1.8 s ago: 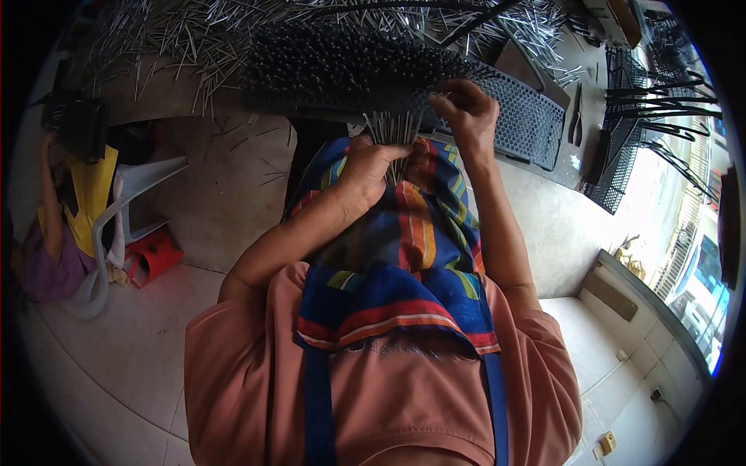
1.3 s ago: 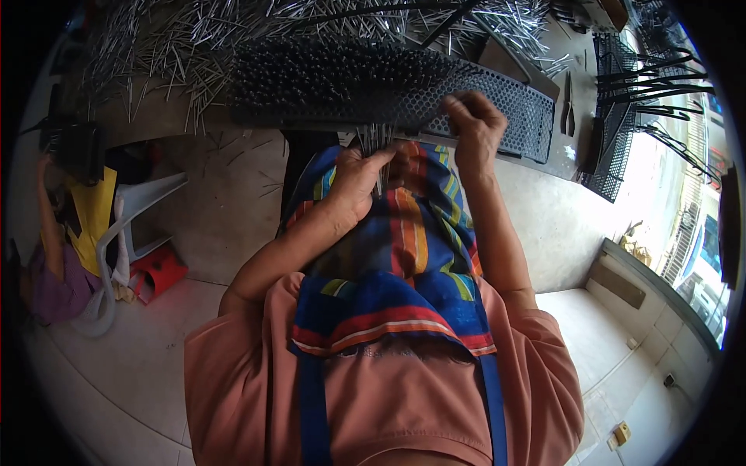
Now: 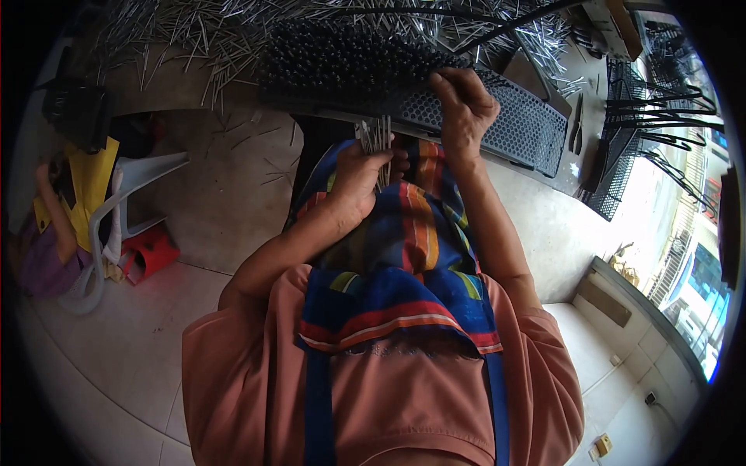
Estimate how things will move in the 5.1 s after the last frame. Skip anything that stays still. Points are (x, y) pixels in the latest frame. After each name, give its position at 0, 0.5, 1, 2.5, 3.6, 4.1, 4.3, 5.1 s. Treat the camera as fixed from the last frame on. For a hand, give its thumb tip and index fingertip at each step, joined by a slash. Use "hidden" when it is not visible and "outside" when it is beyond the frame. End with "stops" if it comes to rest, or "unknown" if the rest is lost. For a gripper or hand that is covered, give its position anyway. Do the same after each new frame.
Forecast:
bundle of thin metal rods: (379, 144) (382, 145) (383, 144) (394, 147) (401, 144) (399, 170) (400, 156) (408, 147)
left hand: (391, 150)/(397, 142) (396, 150)/(399, 141) (396, 146)/(400, 137) (410, 150)/(413, 139) (421, 143)/(425, 132) (410, 178)/(422, 168) (414, 159)/(424, 152) (425, 141)/(433, 134)
right hand: (437, 78)/(439, 76) (419, 80)/(424, 74) (410, 80)/(413, 74) (427, 85)/(432, 78) (421, 123)/(423, 125) (457, 90)/(461, 86) (456, 90)/(461, 85) (431, 130)/(436, 137)

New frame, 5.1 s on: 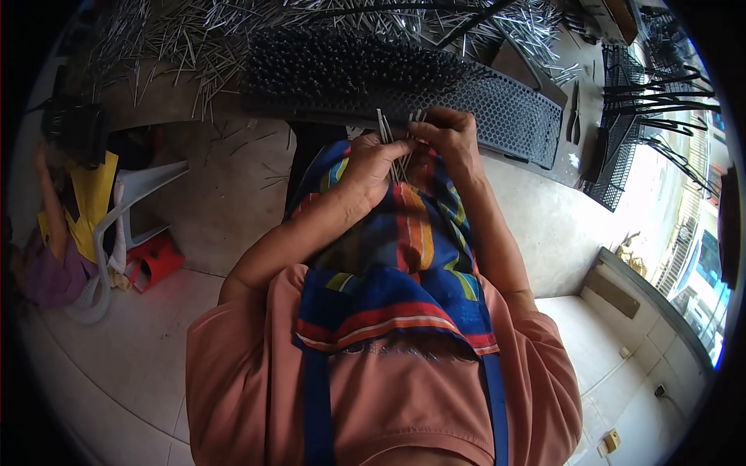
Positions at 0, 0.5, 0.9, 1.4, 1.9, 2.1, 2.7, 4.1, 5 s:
bundle of thin metal rods: (394, 146) (394, 154) (396, 143) (394, 152) (364, 135) (370, 140) (374, 144) (377, 128) hidden
left hand: (411, 139)/(418, 131) (410, 149)/(416, 154) (406, 143)/(415, 143) (406, 148)/(420, 145) (375, 141)/(383, 137) (377, 144)/(387, 139) (387, 149)/(395, 143) (377, 142)/(389, 132) (381, 150)/(386, 142)
right hand: (417, 127)/(423, 134) (449, 94)/(455, 91) (441, 89)/(446, 84) (410, 132)/(412, 132) (404, 79)/(408, 75) (401, 81)/(405, 75) (398, 84)/(403, 77) (387, 88)/(393, 85) (425, 99)/(426, 99)

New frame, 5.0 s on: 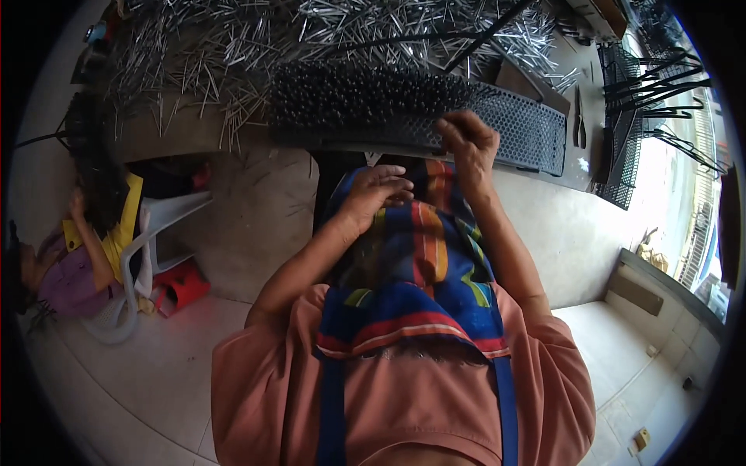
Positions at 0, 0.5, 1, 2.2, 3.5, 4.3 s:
left hand: (400, 177)/(404, 169) (388, 188)/(392, 186) (241, 133)/(242, 120) (383, 57)/(427, 42) (341, 3)/outside (349, 28)/outside
right hand: (437, 128)/(437, 127) (421, 125)/(423, 120) (414, 116)/(407, 102) (421, 188)/(415, 179) (417, 194)/(412, 183) (413, 194)/(409, 185)

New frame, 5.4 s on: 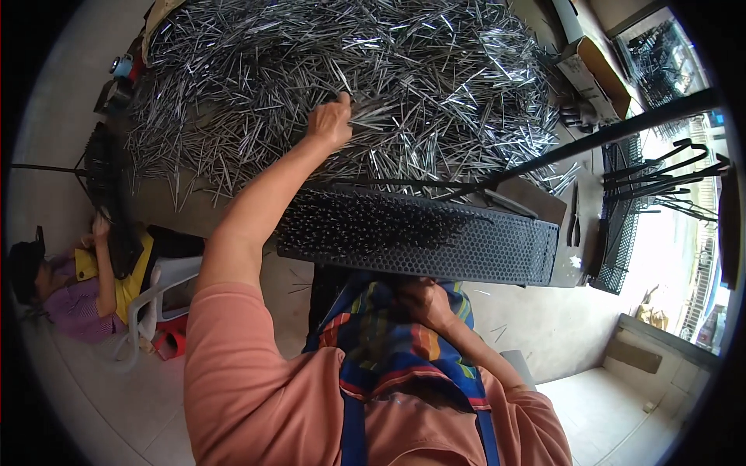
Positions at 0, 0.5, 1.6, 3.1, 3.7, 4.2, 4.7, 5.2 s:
bundle of thin metal rods: (353, 112) (373, 83) (468, 73) (373, 71) (270, 97) (266, 181) (226, 167) (401, 363)
left hand: (341, 123)/(340, 100) (383, 65)/(377, 66) (495, 66)/(481, 61) (390, 57)/(380, 55) (283, 83)/(276, 85) (274, 179)/(264, 175) (243, 156)/(242, 150) (411, 374)/(423, 356)
right hand: (407, 299)/(403, 291) (540, 175)/(538, 167) (499, 81)/(471, 83) (456, 121)/(447, 131) (506, 157)/(511, 143) (476, 267)/(476, 264) (413, 288)/(413, 280) (397, 348)/(380, 339)

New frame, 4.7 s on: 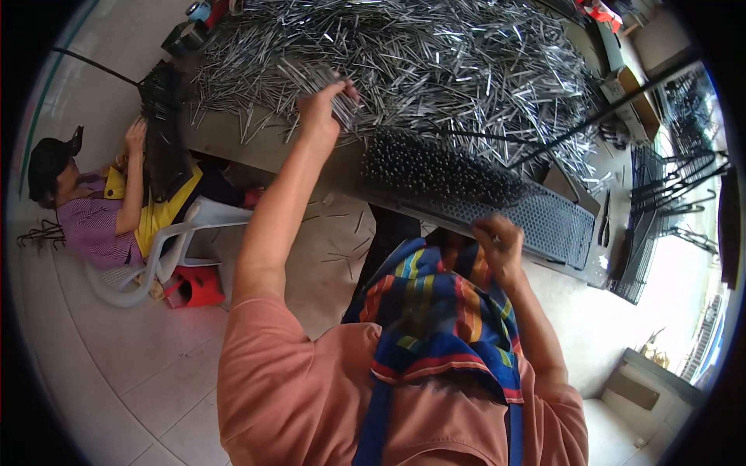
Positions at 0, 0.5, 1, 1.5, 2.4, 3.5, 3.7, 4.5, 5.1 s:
bundle of thin metal rods: (324, 92) (461, 302) (460, 254) (459, 257) (451, 249) (447, 258) (449, 265) (459, 248) (459, 273)
left hand: (344, 86)/(343, 82) (468, 317)/(480, 300) (472, 265)/(474, 251) (472, 267)/(476, 254) (464, 255)/(465, 250) (460, 267)/(463, 261) (459, 278)/(468, 270) (477, 266)/(480, 249) (469, 286)/(475, 269)
right hand: (478, 230)/(479, 222) (465, 278)/(445, 275) (479, 246)/(476, 250) (482, 248)/(486, 257) (497, 203)/(500, 198) (491, 204)/(492, 189) (479, 242)/(471, 215) (443, 284)/(443, 271) (479, 260)/(479, 260)

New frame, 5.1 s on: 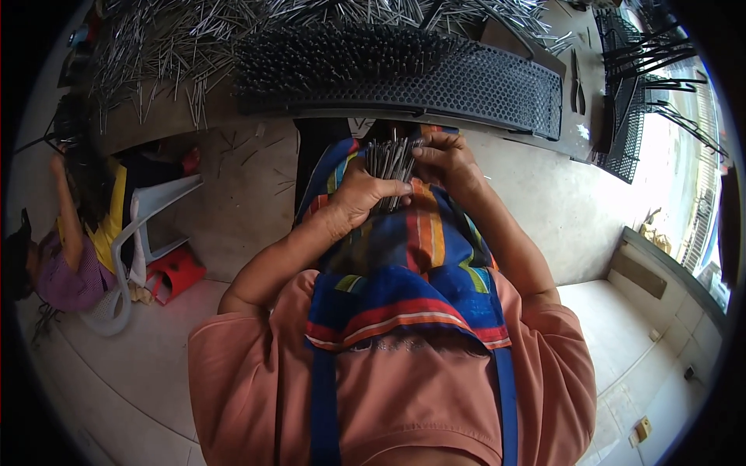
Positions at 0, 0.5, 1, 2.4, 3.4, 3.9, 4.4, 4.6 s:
bundle of thin metal rods: (390, 172) (390, 159) (378, 160) (377, 149) (383, 152) (382, 148) stops
left hand: (408, 186)/(411, 164) (401, 169)/(404, 152) (394, 165)/(394, 155) (401, 153)/(402, 138) (399, 158)/(403, 148) (397, 155)/(403, 146) (397, 155)/(401, 140) (397, 156)/(401, 139)
right hand: (413, 151)/(414, 151) (416, 139)/(414, 139) (452, 79)/(451, 77) (411, 124)/(414, 131) (432, 78)/(435, 71) stops

